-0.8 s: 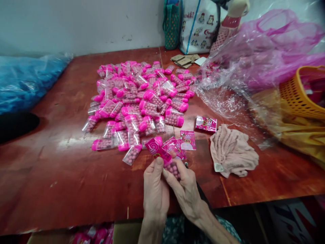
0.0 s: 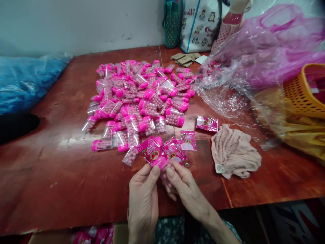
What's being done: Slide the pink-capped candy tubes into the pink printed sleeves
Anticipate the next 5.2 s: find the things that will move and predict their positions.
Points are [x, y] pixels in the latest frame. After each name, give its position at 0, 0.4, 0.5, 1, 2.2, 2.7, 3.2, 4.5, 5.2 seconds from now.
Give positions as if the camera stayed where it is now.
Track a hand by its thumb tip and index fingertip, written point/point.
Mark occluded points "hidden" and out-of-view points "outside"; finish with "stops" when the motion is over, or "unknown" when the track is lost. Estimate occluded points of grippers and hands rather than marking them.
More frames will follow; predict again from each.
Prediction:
pink-capped candy tube: [165, 171] [165, 171] [164, 171] [168, 170] [168, 167] [169, 174] [170, 170] [166, 166] [171, 170]
pink printed sleeve: [153, 153] [154, 152] [154, 152] [158, 153] [158, 152] [167, 151] [176, 150] [173, 146] [178, 151]
left hand: [161, 166]/[160, 162] [162, 166]/[162, 163] [159, 165]/[160, 164] [161, 167]/[159, 165] [163, 161]/[168, 157] [169, 169]/[172, 162] [173, 170]/[174, 167] [171, 169]/[174, 167] [177, 170]/[178, 165]
right hand: [167, 169]/[166, 180] [166, 169]/[166, 179] [166, 169]/[166, 178] [165, 172]/[166, 181] [164, 169]/[162, 177] [174, 157]/[170, 163] [176, 161]/[173, 175] [174, 162]/[173, 176] [170, 160]/[168, 166]

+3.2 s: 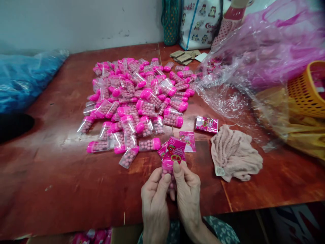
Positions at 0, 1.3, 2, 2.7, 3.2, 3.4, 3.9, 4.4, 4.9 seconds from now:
pink-capped candy tube: [168, 174] [164, 170] [169, 173] [179, 182] [175, 192] [173, 195] [174, 193] [175, 186] [162, 185]
pink printed sleeve: [174, 152] [171, 148] [176, 153] [178, 155] [162, 167] [160, 170] [164, 167] [166, 165] [143, 166]
left hand: [171, 174]/[172, 171] [169, 173]/[171, 171] [175, 173]/[177, 168] [173, 176]/[173, 170] [166, 180]/[165, 180] [164, 181]/[162, 182] [162, 171]/[165, 183] [167, 180]/[172, 182] [149, 176]/[154, 172]
right hand: [174, 165]/[171, 179] [172, 166]/[171, 180] [168, 163]/[166, 169] [183, 165]/[170, 173] [161, 199]/[162, 200] [161, 203]/[166, 210] [162, 196]/[168, 208] [165, 196]/[170, 204] [164, 199]/[162, 206]

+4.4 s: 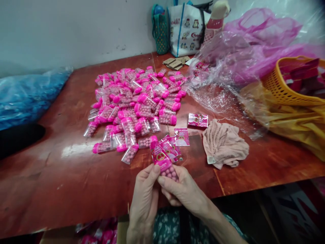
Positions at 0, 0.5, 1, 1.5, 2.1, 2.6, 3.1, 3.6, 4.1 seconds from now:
pink-capped candy tube: [168, 171] [157, 170] [153, 175] [159, 172] [162, 164] [158, 172] [157, 172] [157, 171] [159, 175]
pink printed sleeve: [160, 155] [141, 157] [139, 160] [144, 155] [143, 155] [141, 167] stops
left hand: [161, 166]/[166, 169] [146, 164]/[150, 161] [156, 167]/[162, 166] [153, 160]/[161, 161] [151, 161]/[149, 155] [141, 162]/[135, 165] [139, 163]/[135, 166] [137, 162]/[133, 165] [136, 165]/[129, 169]
right hand: [159, 178]/[165, 186] [158, 179]/[158, 188] [156, 188]/[154, 178] [157, 179]/[152, 166] [156, 168]/[153, 170] [155, 176]/[151, 165] [155, 176]/[151, 164] [155, 174]/[150, 163] [153, 180]/[150, 176]

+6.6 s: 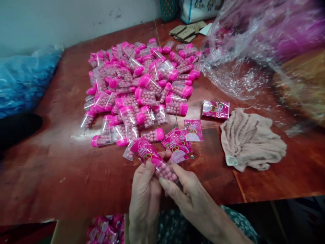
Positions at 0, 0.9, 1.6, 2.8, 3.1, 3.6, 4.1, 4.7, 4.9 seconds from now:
pink-capped candy tube: [166, 172] [170, 174] [171, 178] [176, 174] [179, 173] [169, 172] [168, 171] [173, 171] [173, 168]
pink printed sleeve: [147, 153] [168, 150] [179, 154] [188, 158] [190, 156] [179, 151] [176, 150] [179, 150] [180, 148]
left hand: [154, 161]/[163, 156] [169, 167]/[172, 165] [182, 177]/[175, 170] [179, 171]/[181, 170] [183, 172]/[183, 169] [167, 166]/[171, 163] [165, 164]/[169, 163] [173, 164]/[172, 157] [173, 164]/[170, 154]
right hand: [165, 181]/[160, 178] [174, 164]/[176, 165] [176, 165]/[174, 168] [186, 155]/[187, 169] [189, 150]/[187, 166] [179, 155]/[175, 158] [176, 155]/[175, 167] [184, 148]/[189, 167] [185, 146]/[184, 163]

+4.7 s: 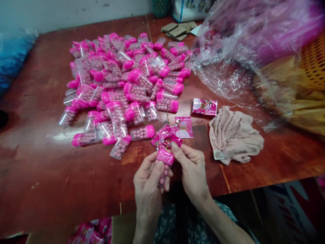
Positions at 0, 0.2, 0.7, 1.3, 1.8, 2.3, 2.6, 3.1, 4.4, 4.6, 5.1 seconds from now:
pink-capped candy tube: [164, 167] [164, 165] [164, 165] [166, 165] [158, 163] [158, 166] [163, 164] [158, 174] [161, 170] [160, 170] [162, 169]
pink printed sleeve: [170, 146] [171, 144] [174, 144] [174, 144] [166, 142] [165, 152] [171, 146] [161, 150] [147, 158] stops
left hand: [164, 161]/[163, 154] [164, 161]/[161, 151] [164, 162]/[162, 150] [165, 163]/[163, 150] [157, 161]/[154, 149] [158, 162]/[156, 152] [160, 162]/[159, 151] [152, 165]/[154, 163] [154, 155]/[160, 155] [150, 148]/[156, 151] [147, 147]/[150, 150]
right hand: [175, 144]/[179, 163] [176, 142]/[174, 159] [172, 143]/[167, 155] [172, 141]/[172, 155] [166, 145]/[162, 155] [167, 156]/[163, 168] [177, 142]/[173, 152] [155, 162]/[156, 168] [158, 178]/[153, 169] [157, 177]/[152, 180] [158, 177]/[154, 178]

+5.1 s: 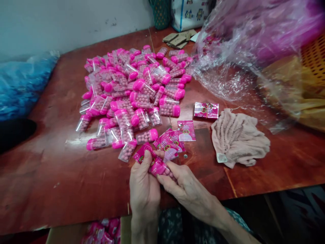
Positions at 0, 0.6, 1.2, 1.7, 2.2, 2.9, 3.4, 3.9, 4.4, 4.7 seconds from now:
pink-capped candy tube: [165, 171] [162, 169] [166, 172] [170, 168] [169, 165] [164, 173] [163, 180] [160, 186] [194, 154] [208, 155]
pink printed sleeve: [149, 159] [146, 156] [146, 161] [152, 159] [155, 149] [152, 151] [160, 154] [158, 157] [145, 159] [165, 173]
left hand: [150, 151]/[153, 153] [148, 148]/[155, 149] [153, 154]/[154, 158] [154, 151]/[154, 157] [153, 156]/[153, 161] [148, 153]/[148, 163] [156, 153]/[156, 160] [155, 159]/[153, 167] [145, 166]/[141, 164] [165, 183]/[163, 175]
right hand: [160, 178]/[157, 180] [159, 175]/[157, 178] [161, 177]/[168, 187] [166, 166]/[174, 175] [166, 161]/[171, 170] [160, 170]/[169, 180] [157, 182]/[168, 198] [153, 195]/[156, 200] [187, 156]/[188, 145] [183, 176]/[173, 167]

